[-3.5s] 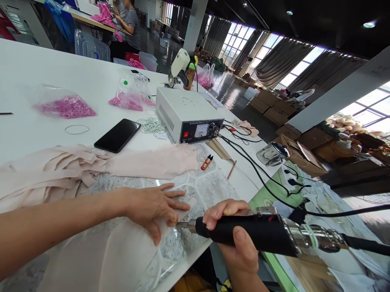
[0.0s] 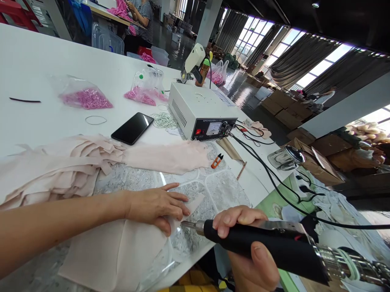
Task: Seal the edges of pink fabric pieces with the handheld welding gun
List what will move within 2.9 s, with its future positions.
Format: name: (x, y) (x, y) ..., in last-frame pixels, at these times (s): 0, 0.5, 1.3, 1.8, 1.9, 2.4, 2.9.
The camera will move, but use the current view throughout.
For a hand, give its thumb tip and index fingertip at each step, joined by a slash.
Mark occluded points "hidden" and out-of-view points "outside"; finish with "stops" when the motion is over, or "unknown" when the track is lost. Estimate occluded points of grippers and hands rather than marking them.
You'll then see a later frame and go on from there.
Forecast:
black handheld welding gun: (271, 246) (270, 246) (265, 246) (261, 249) (260, 250) (257, 254) (302, 241)
pale pink fabric piece: (122, 247) (122, 248) (122, 248) (122, 248) (121, 248) (121, 248) (140, 233)
left hand: (169, 237)/(179, 231) (168, 236)/(165, 232) (168, 235)/(165, 233) (168, 237)/(166, 235) (168, 236)/(166, 235) (169, 235)/(168, 237) (180, 233)/(180, 240)

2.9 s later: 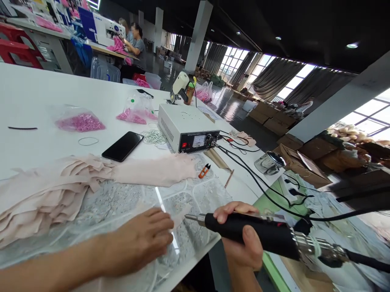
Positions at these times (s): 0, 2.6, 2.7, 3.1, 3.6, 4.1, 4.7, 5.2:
black handheld welding gun: (262, 234) (220, 198) (221, 198) (222, 196) (220, 195) (212, 194) stops
pale pink fabric piece: (125, 247) hidden hidden hidden (155, 237) (153, 245) stops
right hand: (248, 226)/(240, 215) (215, 195)/(205, 189) (217, 197)/(207, 190) (216, 195)/(209, 188) (214, 196)/(205, 189) (207, 193)/(200, 185) stops

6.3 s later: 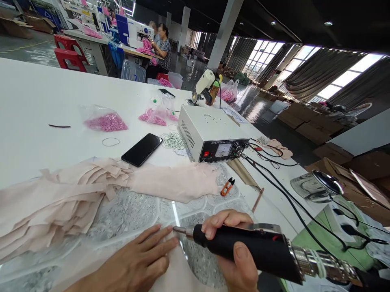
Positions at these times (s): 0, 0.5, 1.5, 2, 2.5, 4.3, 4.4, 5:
black handheld welding gun: (251, 249) (269, 251) (273, 257) outside hidden outside outside outside
pale pink fabric piece: (168, 277) (169, 279) (171, 285) (172, 288) (172, 291) (127, 281) stops
left hand: (148, 262)/(163, 269) (149, 263)/(163, 272) (150, 260)/(171, 270) (170, 272)/(184, 255) (169, 274)/(186, 256) (177, 291)/(190, 266) (177, 291)/(190, 266) (173, 288)/(189, 266)
right hand: (239, 244)/(229, 228) (257, 247)/(243, 229) (260, 254)/(246, 238) outside unknown

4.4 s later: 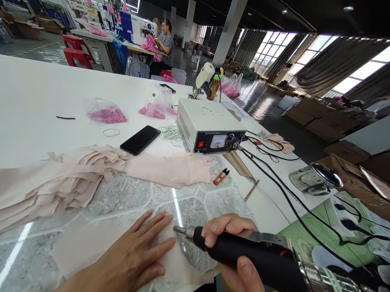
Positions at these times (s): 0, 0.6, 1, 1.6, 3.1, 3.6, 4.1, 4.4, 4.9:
black handheld welding gun: (253, 256) (274, 269) outside (274, 277) outside outside outside outside outside
pale pink fabric piece: (119, 247) (119, 246) (120, 248) (119, 246) (122, 241) (126, 240) (125, 239) (121, 241) (121, 244)
left hand: (163, 261)/(176, 241) (161, 259)/(176, 241) (161, 261)/(178, 243) (162, 268)/(178, 245) (160, 260)/(175, 240) (163, 269)/(182, 248) (162, 283)/(187, 256) (163, 287)/(186, 255) outside/(189, 257)
right hand: (245, 261)/(231, 234) (263, 266)/(247, 243) (277, 289)/(256, 278) (261, 281)/(242, 250) outside/(275, 286) unknown

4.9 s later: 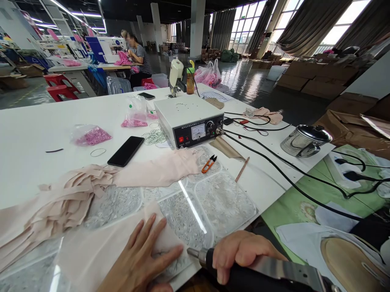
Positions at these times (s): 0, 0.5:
black handheld welding gun: (263, 278) (246, 259)
left hand: (170, 285)/(182, 246) outside/(184, 248)
right hand: (274, 281)/(232, 263) (243, 270)/(225, 241)

